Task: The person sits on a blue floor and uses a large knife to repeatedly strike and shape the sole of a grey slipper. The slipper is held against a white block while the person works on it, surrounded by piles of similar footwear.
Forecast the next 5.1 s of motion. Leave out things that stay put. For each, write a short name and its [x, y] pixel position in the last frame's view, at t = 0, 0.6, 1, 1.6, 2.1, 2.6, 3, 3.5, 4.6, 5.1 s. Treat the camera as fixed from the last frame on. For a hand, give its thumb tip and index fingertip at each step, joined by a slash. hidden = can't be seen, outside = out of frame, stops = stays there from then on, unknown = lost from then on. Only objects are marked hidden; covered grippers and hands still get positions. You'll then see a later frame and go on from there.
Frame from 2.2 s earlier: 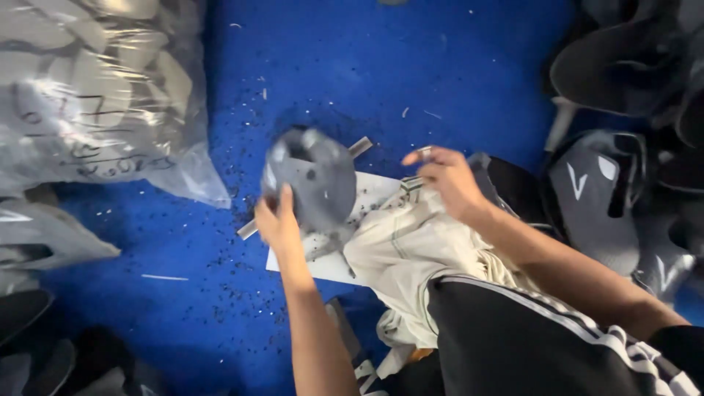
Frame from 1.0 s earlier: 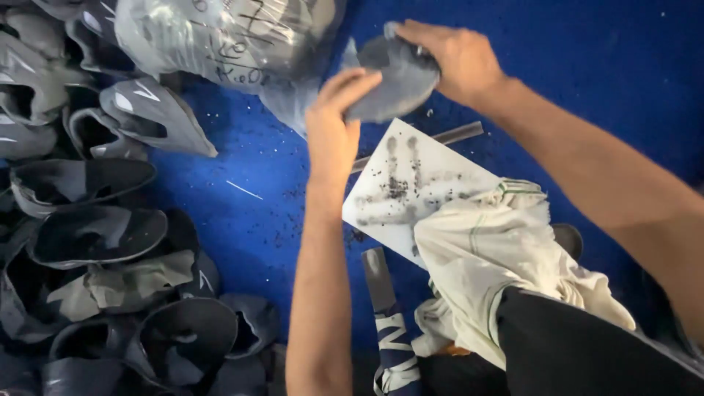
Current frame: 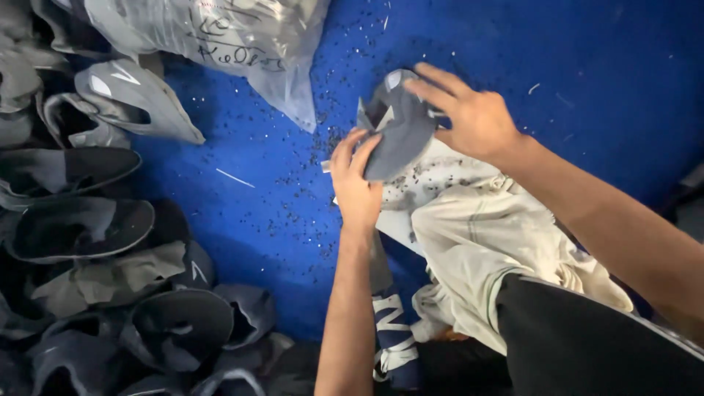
grey shoe upper with white logo: [396, 126] [402, 153] stops
flat metal blade with cloth-wrapped handle: [388, 308] [388, 308] [388, 308] [382, 287] [298, 373] [309, 270] [392, 219] [382, 216] [375, 212] outside
small metal hole punch: [467, 121] [458, 128] [450, 134] [409, 140] [408, 156] [411, 131] [414, 132] [409, 124] [425, 92] [383, 145]
left hand: [376, 169]/[375, 137] [411, 238]/[412, 206] [416, 310]/[373, 276] [408, 310]/[366, 286] [413, 310]/[357, 290] [413, 286]/[369, 276] [422, 257]/[397, 250] [417, 253]/[389, 249] [413, 246]/[384, 233] [387, 318]/[344, 319]
right hand: [438, 136]/[425, 85] [454, 204]/[432, 175] [445, 150]/[440, 147] [403, 141]/[401, 142] [410, 164]/[395, 159] [405, 127]/[402, 135] [411, 135]/[400, 139] [405, 135]/[395, 131] [415, 106]/[411, 105] [379, 150]/[374, 154]

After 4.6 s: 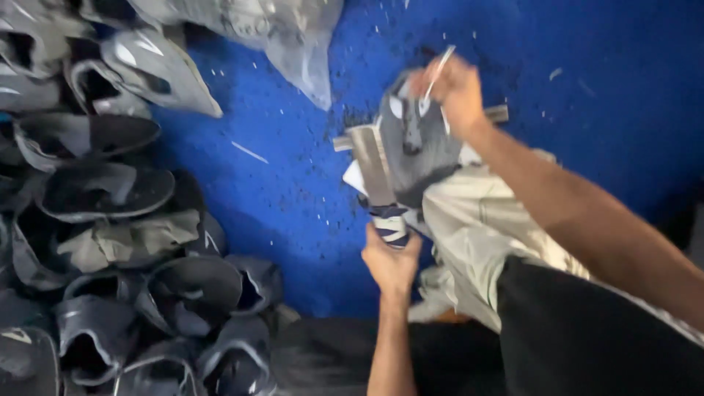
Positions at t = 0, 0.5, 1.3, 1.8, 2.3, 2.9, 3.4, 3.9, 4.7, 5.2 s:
grey shoe upper with white logo: [418, 137] [418, 137] [418, 137] [418, 137] [418, 137] [418, 137] [418, 137] [418, 137] [405, 109] hidden
flat metal blade with cloth-wrapped handle: [380, 189] [300, 358] [366, 189] [370, 180] [369, 178] [371, 166] [389, 271] [310, 337] [389, 283] [389, 283]
small metal hole punch: [438, 73] [392, 125] [399, 107] [398, 98] [393, 96] [391, 88] [393, 83] [393, 103] [471, 76] outside
left hand: [416, 226]/[388, 212] [382, 283]/[341, 283] [406, 227]/[385, 225] [406, 221]/[379, 219] [400, 218]/[373, 215] [400, 212]/[370, 208] [407, 310]/[376, 307] [393, 270]/[336, 256] [383, 101]/[356, 97] [277, 252]/[281, 237]
right hand: [427, 87]/[423, 85] [388, 130]/[383, 134] [394, 114]/[386, 114] [392, 109]/[388, 111] [393, 100]/[386, 98] [399, 99]/[396, 93] [388, 87]/[384, 91] [393, 118]/[380, 108] [467, 88]/[459, 78] outside

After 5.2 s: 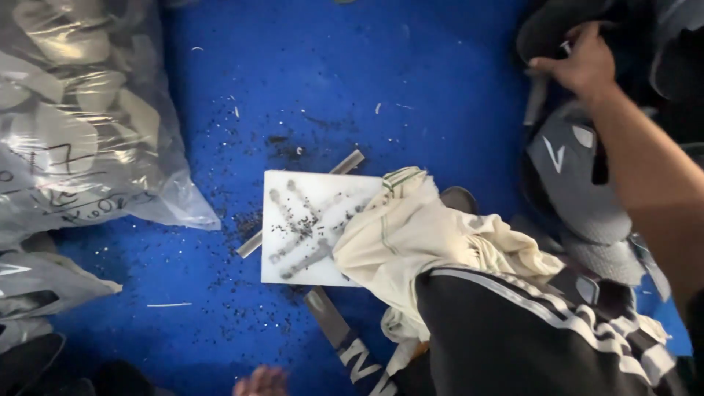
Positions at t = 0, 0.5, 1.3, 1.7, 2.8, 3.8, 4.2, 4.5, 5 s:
grey shoe upper with white logo: [559, 31] [351, 209] [285, 221] [289, 222] [272, 236] stops
flat metal blade with cloth-wrapped handle: [348, 346] [348, 346] [348, 346] [348, 346] [311, 278] outside [298, 275] [236, 325] [217, 306]
small metal hole punch: [568, 46] [350, 223] hidden hidden [304, 211] [290, 183] [294, 206] [288, 176] [278, 157]
left hand: [250, 387]/[248, 369] [366, 284]/[314, 272] [284, 260]/[273, 239] [336, 278]/[323, 253] [356, 309]/[331, 313] [322, 343]/[275, 363] [336, 294]/[309, 298] [322, 317]/[292, 328] [315, 314]/[286, 326]
right hand: [540, 59]/[572, 31] [336, 238]/[344, 215] [337, 198]/[294, 194] [364, 233]/[324, 228] [312, 217]/[300, 220] [284, 185]/[282, 193] [302, 202]/[286, 207] [282, 173]/[280, 180] [271, 156]/[273, 162]

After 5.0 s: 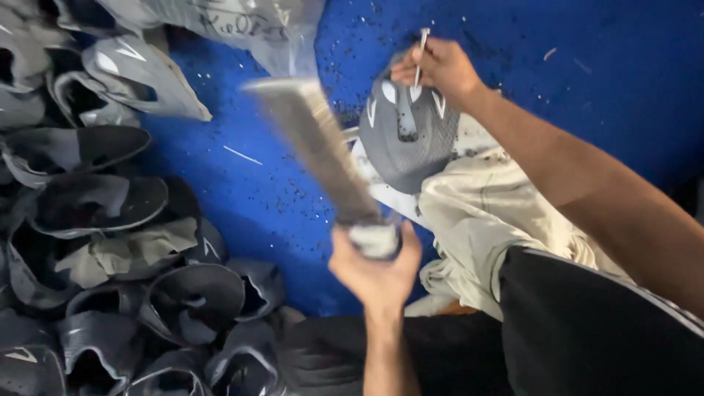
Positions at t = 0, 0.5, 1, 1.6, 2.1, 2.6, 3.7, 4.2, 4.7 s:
flat metal blade with cloth-wrapped handle: [330, 171] [368, 213] [342, 338] [374, 189] [355, 187] [349, 172] [401, 279] [401, 279] hidden
small metal hole punch: [420, 57] [452, 25] [383, 121] [393, 111] [393, 82] [391, 70] outside hidden hidden
grey shoe upper with black lining: hidden hidden hidden hidden hidden hidden hidden [683, 5] [417, 14]
left hand: [408, 227]/[374, 224] [409, 243]/[385, 237] [391, 247]/[365, 247] [407, 223]/[383, 223] [400, 221]/[376, 222] [398, 211]/[367, 214] [287, 168]/[286, 155] [308, 248]/[327, 234] [316, 231]/[336, 226]
right hand: [414, 53]/[411, 62] [436, 31]/[433, 40] [386, 129]/[382, 130] [392, 111]/[382, 114] [385, 92]/[381, 92] [386, 77]/[383, 80] [694, 109]/[689, 98] [657, 29]/[668, 21] outside

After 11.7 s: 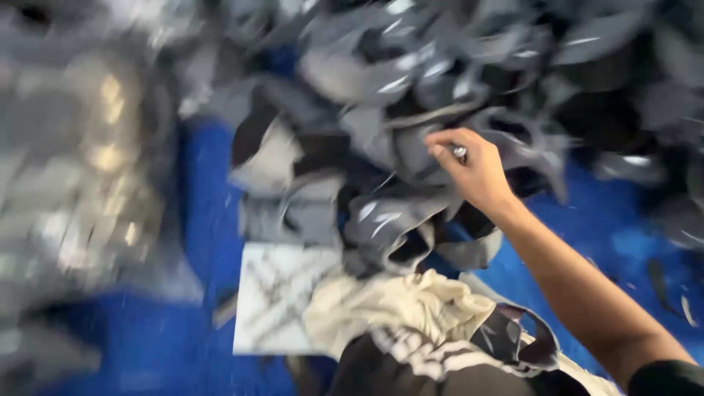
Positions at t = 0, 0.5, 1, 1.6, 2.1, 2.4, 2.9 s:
small metal hole punch: [458, 152] [254, 256] hidden hidden hidden hidden hidden
grey shoe upper with black lining: [292, 215] [292, 215] [297, 186] [283, 282] [269, 328] [289, 303] [264, 283]
flat grey shoe upper with white logo: hidden hidden hidden [286, 197] [267, 213] [275, 178] [243, 212]
right hand: [436, 154]/[432, 140] [246, 265]/[237, 259] [311, 223]/[285, 218] [289, 251]/[295, 254] [279, 282]/[272, 282] [296, 206]/[291, 204] [268, 290]/[241, 270]

